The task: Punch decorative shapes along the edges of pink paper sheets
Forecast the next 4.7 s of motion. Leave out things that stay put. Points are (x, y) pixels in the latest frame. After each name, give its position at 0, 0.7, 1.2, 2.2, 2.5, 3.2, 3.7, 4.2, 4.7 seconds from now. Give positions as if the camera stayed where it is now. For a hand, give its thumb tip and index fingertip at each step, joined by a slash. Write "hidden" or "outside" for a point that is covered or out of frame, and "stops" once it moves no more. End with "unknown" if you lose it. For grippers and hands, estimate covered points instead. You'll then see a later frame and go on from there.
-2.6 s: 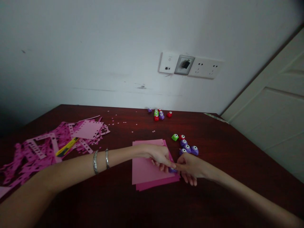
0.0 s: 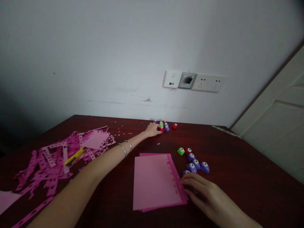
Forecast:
red craft punch: (161, 130) (172, 141) (170, 165) (185, 183) (186, 192) (189, 190) (187, 190) (187, 193) (186, 193)
left hand: (162, 133)/(160, 130) (173, 147)/(170, 141) (170, 170)/(168, 162) (155, 163)/(153, 158) (155, 169)/(153, 157) (156, 156)/(157, 157) (156, 154)/(156, 154) stops
right hand: (189, 191)/(178, 185) (190, 171)/(184, 166) (177, 176)/(173, 176) (187, 187)/(184, 184) (191, 198)/(189, 199) (193, 195)/(189, 194) (192, 196)/(186, 193) (192, 199)/(186, 195) (191, 200)/(185, 195)

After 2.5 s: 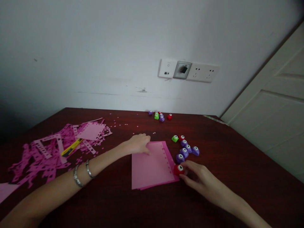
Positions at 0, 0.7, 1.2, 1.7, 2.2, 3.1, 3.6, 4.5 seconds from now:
left hand: (150, 155)/(149, 145) (152, 143)/(152, 144) (152, 141)/(152, 142) (151, 142)/(151, 142) (151, 141)/(151, 141) (152, 142)/(152, 142) (163, 172)/(167, 151) (162, 179)/(167, 156)
right hand: (183, 175)/(181, 176) (184, 173)/(181, 172) (183, 173)/(178, 172) (183, 176)/(178, 174) (182, 176)/(177, 173) (181, 176)/(175, 173) (180, 178)/(172, 171) (181, 178)/(172, 172)

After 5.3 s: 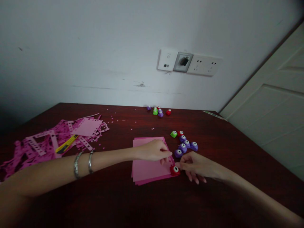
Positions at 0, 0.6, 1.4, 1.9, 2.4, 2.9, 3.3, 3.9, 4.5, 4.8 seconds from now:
left hand: (172, 154)/(165, 163) (183, 173)/(171, 174) (176, 174)/(167, 173) (180, 173)/(170, 174) (165, 164)/(158, 159) (162, 168)/(157, 159) stops
right hand: (173, 165)/(183, 173) (174, 171)/(183, 178) unknown

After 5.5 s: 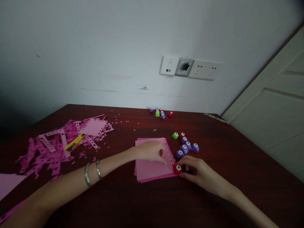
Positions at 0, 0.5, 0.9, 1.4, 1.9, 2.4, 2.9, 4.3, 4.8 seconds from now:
left hand: (167, 166)/(162, 159) (172, 173)/(170, 150) (171, 173)/(170, 150) (171, 172)/(170, 150) (171, 173)/(171, 150) (172, 169)/(171, 149) (178, 159)/(172, 168) (179, 172)/(167, 166) (166, 174)/(164, 159)
right hand: (181, 174)/(176, 168) (180, 173)/(176, 168) (180, 173)/(177, 169) (181, 173)/(178, 170) (179, 173)/(176, 170) (179, 172)/(178, 167) (175, 166)/(182, 172) (177, 168)/(183, 176) (181, 177)/(177, 169)

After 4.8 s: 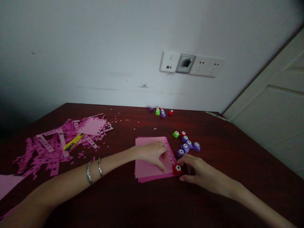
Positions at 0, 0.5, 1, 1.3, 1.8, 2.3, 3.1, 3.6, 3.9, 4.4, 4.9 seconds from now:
light pink paper sheet: (152, 158) (153, 158) (153, 158) (153, 159) (153, 158) (153, 157) (150, 155) (149, 147) (152, 154) (155, 157) (155, 157)
red craft punch: (177, 169) (181, 170) (189, 166) (193, 159) stops
purple craft punch: (163, 114) (163, 114) (163, 114) (163, 114) (163, 114) (163, 114) (163, 114) (163, 114) (163, 114) (163, 114) (164, 121)
left hand: (167, 174)/(164, 159) (166, 173)/(164, 159) (165, 172)/(164, 159) (165, 165)/(164, 157) (153, 154)/(150, 140) (152, 154)/(149, 138) (147, 144)/(146, 137) (141, 134)/(141, 135) (139, 150)/(140, 145) (139, 133)/(142, 127) (147, 124)/(149, 124)
right hand: (182, 178)/(178, 169) (184, 175)/(182, 172) (193, 171)/(190, 167) (187, 169)/(183, 169) (176, 155)/(167, 144) (177, 156)/(167, 151) (168, 174)/(166, 159) (174, 160)/(170, 153) (176, 158)/(170, 151) (176, 136)/(172, 133) unknown

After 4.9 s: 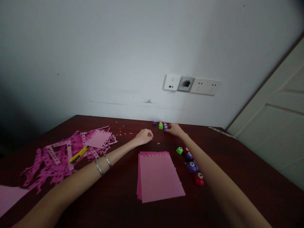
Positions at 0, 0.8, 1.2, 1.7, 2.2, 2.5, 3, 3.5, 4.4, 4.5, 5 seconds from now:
light pink paper sheet: (159, 175) (160, 175) (159, 175) (159, 177) (157, 178) (154, 175) (155, 176) (155, 177) (155, 181) stops
purple craft punch: (168, 136) (170, 150) (172, 152) (174, 152) (176, 153) (174, 156) (173, 156) (172, 157) (170, 160) stops
left hand: (151, 138)/(153, 138) (159, 166)/(156, 154) (159, 165)/(155, 154) (159, 165)/(156, 154) (156, 154)/(157, 156) (155, 153)/(155, 154) (155, 155)/(155, 155) (155, 155)/(156, 155) (162, 175)/(159, 161) (162, 175)/(159, 161) (166, 153)/(158, 157)

